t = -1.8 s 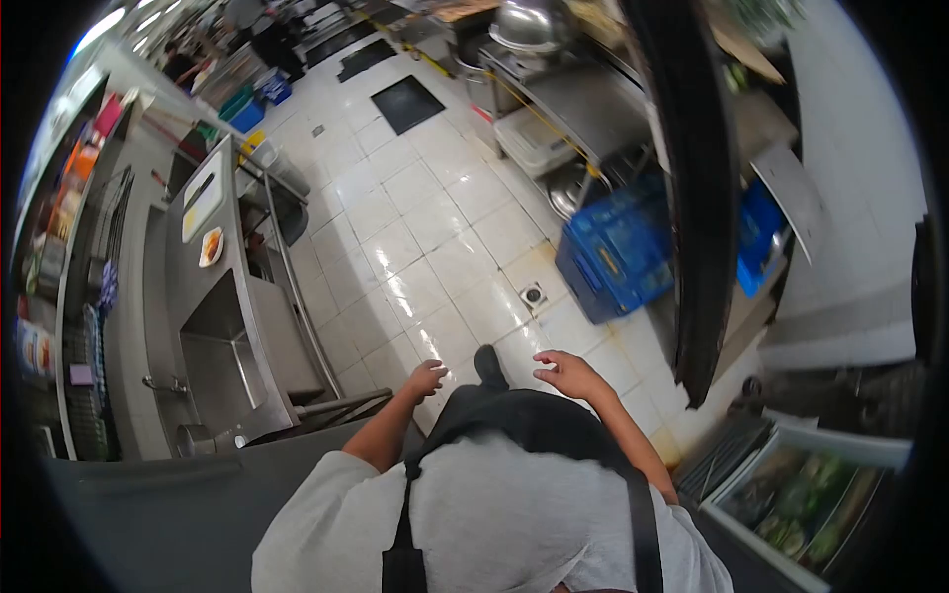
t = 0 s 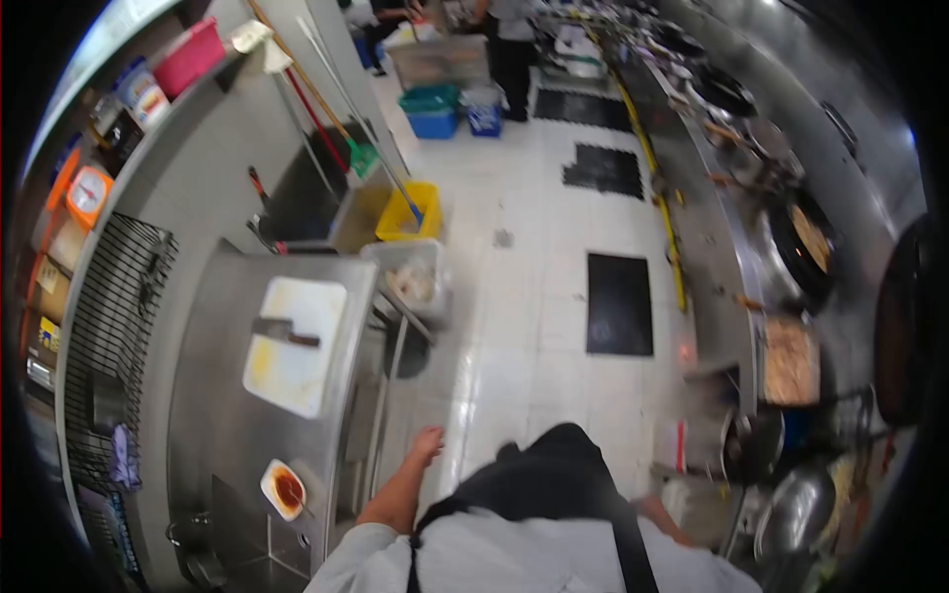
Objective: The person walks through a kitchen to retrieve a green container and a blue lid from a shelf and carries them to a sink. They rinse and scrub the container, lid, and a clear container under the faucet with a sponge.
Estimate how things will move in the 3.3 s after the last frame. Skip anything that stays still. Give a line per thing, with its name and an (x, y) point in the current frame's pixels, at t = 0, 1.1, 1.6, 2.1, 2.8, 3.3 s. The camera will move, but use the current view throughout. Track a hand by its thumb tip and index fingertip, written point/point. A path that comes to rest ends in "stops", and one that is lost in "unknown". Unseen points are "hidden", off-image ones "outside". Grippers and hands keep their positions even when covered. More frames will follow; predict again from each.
left hand: (442, 429)/(443, 429) (457, 278)/(454, 278) (454, 131)/(455, 139) (434, 137)/(433, 144) (400, 114)/(401, 117) (369, 104)/(369, 108)
right hand: (626, 508)/(628, 505) (571, 175)/(573, 177) (570, 167)/(575, 171) (514, 98)/(519, 101) (480, 79)/(485, 88) (444, 71)/(449, 75)

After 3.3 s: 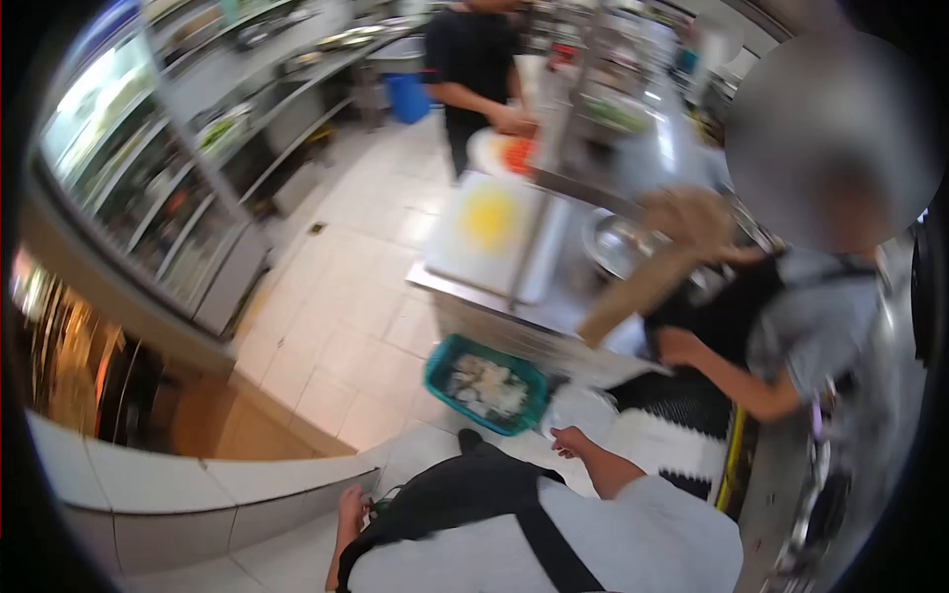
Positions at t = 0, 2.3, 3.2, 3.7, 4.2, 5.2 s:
left hand: (364, 490)/(363, 486) (298, 180)/(301, 182) (365, 101)/(365, 105) (381, 76)/(382, 78) (477, 25)/(479, 28) (491, 46)/(490, 49)
right hand: (547, 429)/(551, 447) (365, 135)/(376, 141) (446, 98)/(443, 104) (478, 78)/(477, 83) (492, 76)/(488, 77) (536, 50)/(536, 53)

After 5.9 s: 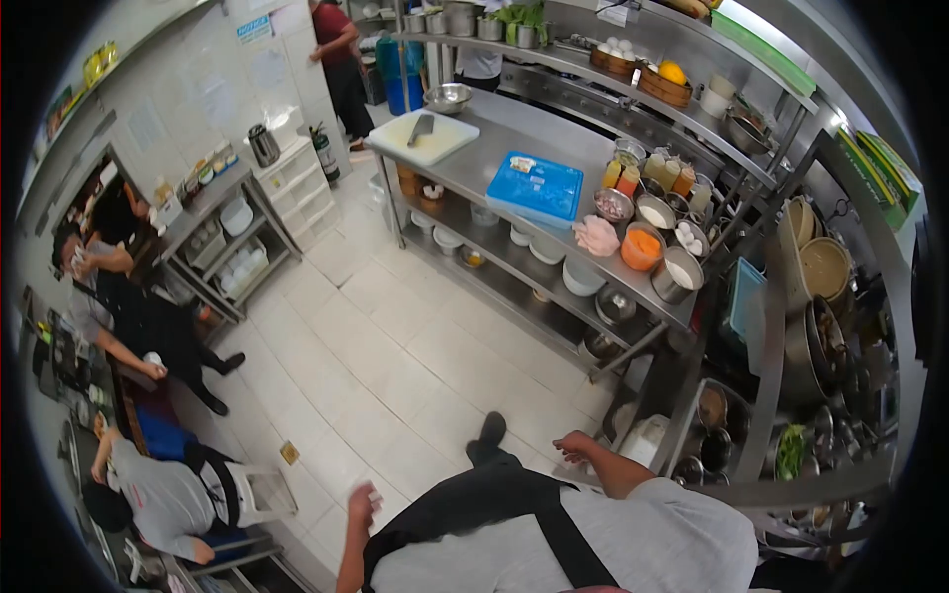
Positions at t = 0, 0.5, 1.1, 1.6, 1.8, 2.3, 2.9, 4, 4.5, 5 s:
green plastic lid: (762, 50) (762, 50) (762, 50) (769, 49) (786, 52) (792, 174) (545, 171) (493, 212) (521, 260) (530, 461)
clear plastic container: hidden (760, 59) (760, 59) (769, 59) (785, 62) (768, 198) (546, 181) (490, 219) (516, 264) (525, 456)
blue plastic lid: (535, 188) (535, 188) (535, 188) (535, 188) (535, 188) (535, 188) (495, 189) (481, 164) (538, 199) hidden
left hand: (367, 483)/(372, 483) (383, 417)/(385, 421) (410, 296)/(411, 301) (461, 195)/(460, 202) (477, 183)/(473, 194) (494, 187)/(486, 196) (478, 198)/(476, 199) (455, 199)/(461, 211) (477, 231)/(486, 241) (530, 405)/(529, 418)
right hand: (552, 443)/(556, 450) (594, 296)/(594, 305) (801, 59)/(806, 90) (826, 80)/(826, 88) (850, 94)/(851, 105) (852, 229)/(852, 240) (598, 180)/(599, 179) (527, 218)/(535, 232) (545, 285)/(553, 296) (532, 510)/(520, 513)

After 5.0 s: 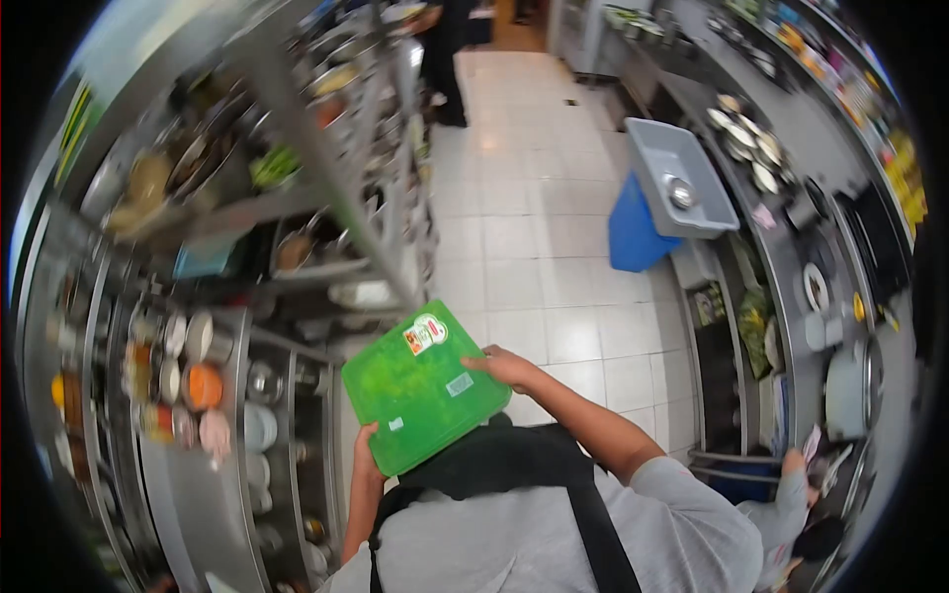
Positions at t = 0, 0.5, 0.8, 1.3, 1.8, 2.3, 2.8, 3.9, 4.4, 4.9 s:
green plastic lid: (424, 387) (529, 252) (582, 179) (618, 119) (584, 64) (623, 62) (676, 85) (665, 63) (700, 63) (681, 74)
clear plastic container: (424, 391) (528, 255) (583, 178) (619, 115) (585, 62) (623, 57) (675, 79) (663, 57) (658, 64) (663, 55)
left hand: (376, 424)/(389, 414) (477, 253)/(489, 255) (539, 162)/(540, 160) (590, 93)/(589, 94) (559, 50)/(561, 55) (604, 42)/(607, 46) (663, 64)/(663, 68) (649, 43)/(652, 49) (651, 55)/(653, 56) (656, 50)/(660, 48)
right hand: (464, 359)/(476, 359) (582, 243)/(585, 254) (630, 180)/(625, 192) (652, 118)/(650, 126) (614, 60)/(613, 63) (642, 60)/(644, 66) (688, 80)/(693, 87) (678, 55)/(677, 57) (697, 49)/(699, 51) (675, 63)/(680, 62)

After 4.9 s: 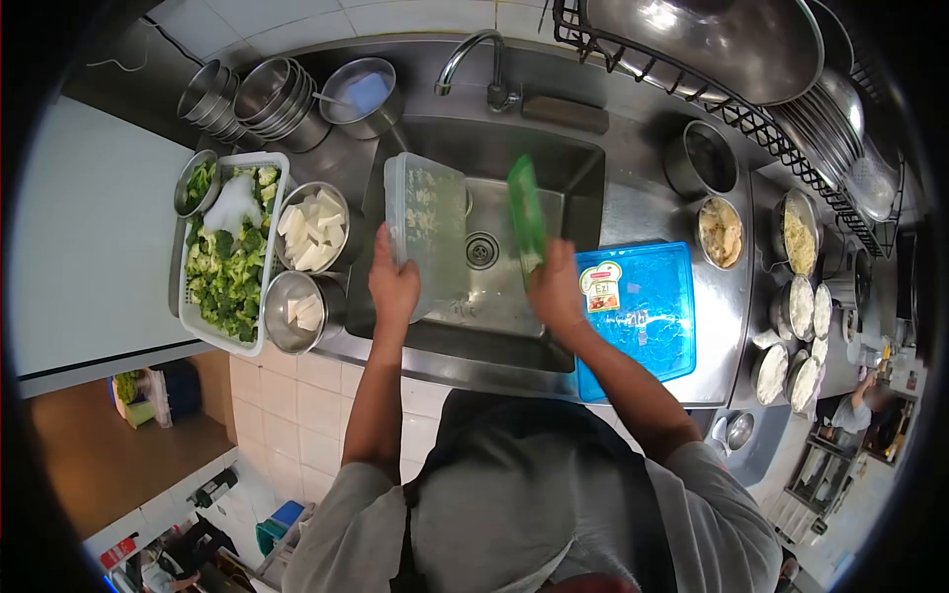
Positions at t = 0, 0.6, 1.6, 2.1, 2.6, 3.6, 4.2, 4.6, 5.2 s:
green plastic lid: (526, 212) (488, 276) stops
clear plastic container: (426, 234) (423, 214) (428, 214) (425, 231) (412, 236) (403, 246) (393, 235) (413, 207) (461, 195)
left hand: (405, 264)/(384, 225) (393, 241)/(371, 210) (394, 237)/(377, 205) (389, 248)/(370, 215) (370, 240)/(349, 198) (354, 241)/(329, 211) (355, 248)/(331, 205) (388, 229)/(366, 183) (422, 206)/(404, 174)
right hand: (543, 269)/(543, 241) (515, 152)/(522, 141) (536, 292)/(540, 250) (608, 300)/(634, 268) stops

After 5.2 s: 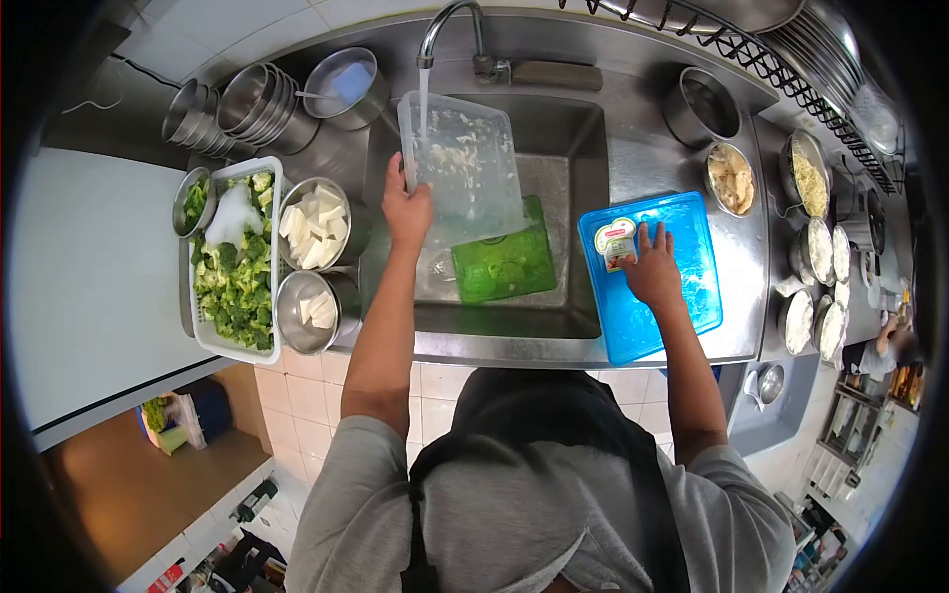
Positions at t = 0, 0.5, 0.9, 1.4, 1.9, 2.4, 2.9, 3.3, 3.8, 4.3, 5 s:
clear plastic container: (461, 169) (443, 164) (438, 163) (419, 171) (420, 179) (411, 180) (439, 165) (475, 248) (480, 246) (484, 248) (516, 232)
chrome gooseneck faucet: (458, 18) (458, 18) (458, 18) (458, 18) (458, 18) (458, 18) (458, 18) (458, 18) (458, 18) (458, 18) (497, 43)
left hand: (422, 186)/(399, 156) (408, 187)/(388, 158) (403, 189)/(384, 158) (391, 207)/(369, 173) (392, 223)/(368, 188) (377, 227)/(352, 189) (403, 201)/(384, 167) (433, 253)/(418, 238) (444, 263)/(437, 257) (440, 236)/(419, 235) (483, 56)/(504, 69)

